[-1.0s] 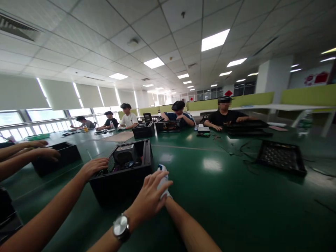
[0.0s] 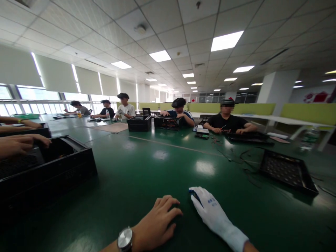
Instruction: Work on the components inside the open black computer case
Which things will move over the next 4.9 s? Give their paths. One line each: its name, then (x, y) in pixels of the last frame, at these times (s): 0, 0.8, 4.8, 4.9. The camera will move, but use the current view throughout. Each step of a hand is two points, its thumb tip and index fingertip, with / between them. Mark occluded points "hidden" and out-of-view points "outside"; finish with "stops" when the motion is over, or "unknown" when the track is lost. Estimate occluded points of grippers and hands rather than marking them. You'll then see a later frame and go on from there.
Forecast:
black computer case with red and yellow memory slots: (166, 122) (166, 122) outside outside

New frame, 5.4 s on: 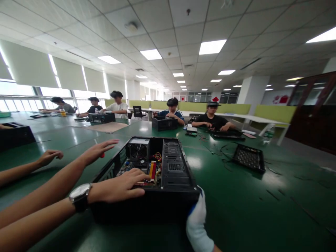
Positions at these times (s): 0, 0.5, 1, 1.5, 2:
black computer case with red and yellow memory slots: (150, 178) (77, 168) stops
black computer case with silver power supply: (165, 124) (165, 124) (165, 124) (165, 124) (177, 153)
left hand: (145, 191)/(152, 178) (154, 186)/(166, 178) (155, 185)/(161, 179) (154, 182)/(159, 177) (177, 155)/(173, 152)
right hand: (199, 194)/(195, 184) (153, 155)/(155, 154) (177, 159)/(176, 159) (198, 160)/(198, 159) (236, 179)/(235, 175)

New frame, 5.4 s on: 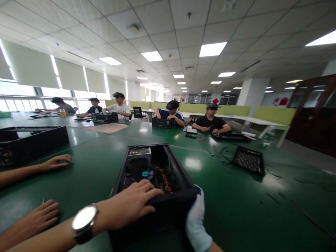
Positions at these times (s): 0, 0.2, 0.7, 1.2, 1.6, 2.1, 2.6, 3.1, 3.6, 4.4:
black computer case with silver power supply: (152, 189) (119, 164) (74, 170) stops
black computer case with turquoise fan: (164, 122) (164, 122) (164, 122) (164, 122) (164, 122) (164, 122) (164, 122) (164, 122) (166, 135) (173, 184)
left hand: (153, 203)/(162, 191) (114, 167)/(118, 156) (165, 194)/(171, 186) (184, 194)/(187, 190) (182, 193)/(186, 190) (176, 187)/(179, 183) (162, 145)/(161, 141) (149, 155)/(147, 152) unknown
right hand: (194, 189)/(190, 180) (153, 165)/(151, 161) (172, 198)/(169, 189) (190, 204)/(184, 193) (194, 192)/(188, 186) (202, 182)/(197, 178) (205, 179)/(201, 176) (200, 177)/(200, 177) (199, 179)/(197, 177) (230, 169)/(230, 168)

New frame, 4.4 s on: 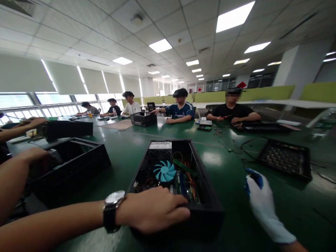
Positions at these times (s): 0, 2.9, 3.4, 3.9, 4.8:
black computer case with turquoise fan: (171, 185) (6, 186) stops
left hand: (190, 205)/(185, 206) (173, 201)/(175, 191) (192, 220)/(187, 204) (198, 219)/(191, 212) outside
right hand: (245, 174)/(248, 172) (148, 184)/(147, 180) (183, 168)/(185, 168) unknown

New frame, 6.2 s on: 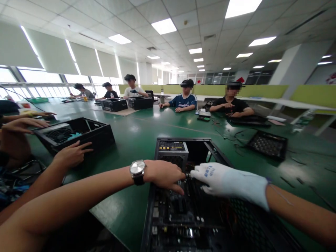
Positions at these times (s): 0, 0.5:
black computer case with black motherboard: (197, 203) (203, 211)
left hand: (182, 191)/(178, 182) (181, 200)/(171, 198)
right hand: (203, 184)/(191, 177) (177, 184)/(173, 178)

